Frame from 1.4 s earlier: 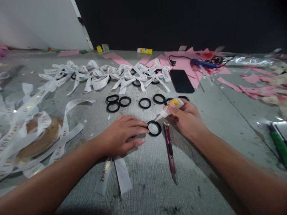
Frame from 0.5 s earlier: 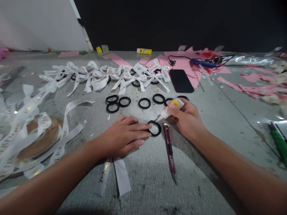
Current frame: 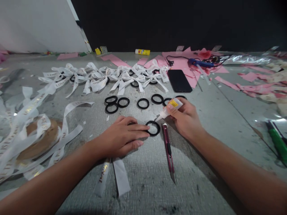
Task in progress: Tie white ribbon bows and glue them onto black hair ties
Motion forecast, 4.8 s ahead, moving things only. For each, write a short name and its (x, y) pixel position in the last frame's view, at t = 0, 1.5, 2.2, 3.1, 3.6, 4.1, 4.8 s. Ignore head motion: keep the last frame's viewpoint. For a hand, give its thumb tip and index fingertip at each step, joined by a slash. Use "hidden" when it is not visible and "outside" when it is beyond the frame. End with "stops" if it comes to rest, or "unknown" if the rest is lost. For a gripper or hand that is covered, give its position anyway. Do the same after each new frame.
small glue bottle with yellow label: (170, 108) (209, 97) (207, 98) stops
black hair tie: (152, 128) (151, 131) (150, 130) (135, 156) stops
white ribbon bow: (112, 168) (112, 168) (109, 163) (133, 147) (132, 150) (131, 151) (130, 153)
left hand: (142, 143)/(149, 136) (118, 114)/(118, 102) (109, 155)/(107, 155) (128, 146)/(127, 144) (128, 141)/(130, 142) (128, 143)/(130, 144) (126, 143)/(121, 144)
right hand: (166, 105)/(171, 106) (191, 97)/(213, 88) (146, 143)/(150, 139) (154, 130)/(152, 127) (143, 145)/(137, 138) (142, 148)/(133, 145) (142, 149)/(134, 147)

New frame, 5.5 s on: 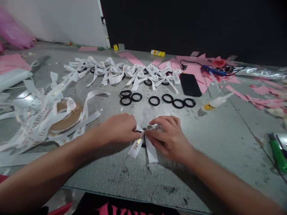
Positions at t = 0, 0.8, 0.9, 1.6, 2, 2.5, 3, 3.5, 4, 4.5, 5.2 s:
black hair tie: (144, 142) hidden hidden hidden hidden hidden (179, 109) (200, 110) (198, 105) (199, 104) (202, 102)
white ribbon bow: (145, 135) (151, 127) (154, 123) (159, 123) (158, 124) (158, 123) (180, 113) (207, 106) (204, 103) (205, 102) (207, 100)
left hand: (141, 135)/(128, 138) (149, 129)/(142, 129) (149, 126)/(143, 128) (154, 127)/(148, 129) (152, 128)/(144, 127) (153, 128)/(147, 128) (142, 112)/(144, 112) (149, 124)/(152, 124) (161, 135)/(161, 120) (156, 139)/(152, 133) (161, 139)/(157, 125)
right hand: (151, 136)/(145, 134) (154, 130)/(155, 122) (157, 129)/(159, 119) (162, 128)/(164, 123) (161, 127)/(163, 124) (162, 126)/(162, 124) (185, 108)/(178, 111) (203, 103)/(187, 107) (201, 99)/(190, 105) (204, 99)/(191, 105) (209, 98)/(204, 100)

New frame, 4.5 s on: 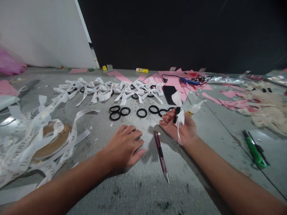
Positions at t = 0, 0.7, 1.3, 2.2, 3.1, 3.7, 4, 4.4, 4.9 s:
white ribbon bow: (180, 112) (182, 110) (181, 111) (179, 112) (178, 112) (176, 113) stops
left hand: (145, 151)/(142, 146) (151, 150)/(147, 137) (152, 153)/(144, 141) (148, 144)/(146, 136) (148, 144)/(146, 135) (147, 145)/(147, 135) (147, 145)/(148, 134) (147, 145)/(147, 137) (146, 143)/(149, 133)
right hand: (179, 110)/(171, 116) (183, 109)/(181, 110) (181, 109)/(180, 110) (179, 110)/(179, 109) (180, 109)/(179, 110) (177, 109)/(178, 110) stops

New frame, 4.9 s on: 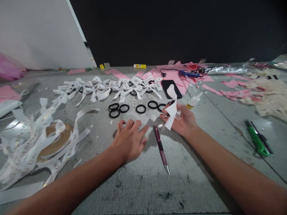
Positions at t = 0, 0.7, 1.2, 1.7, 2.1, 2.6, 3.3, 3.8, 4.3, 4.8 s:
left hand: (145, 138)/(148, 128) (142, 138)/(148, 131) (142, 138)/(147, 130) (142, 139)/(148, 129) (142, 138)/(146, 130) (141, 138)/(147, 127) (147, 125)/(145, 128) (146, 123)/(146, 125) (139, 125)/(144, 124) (145, 124)/(143, 127)

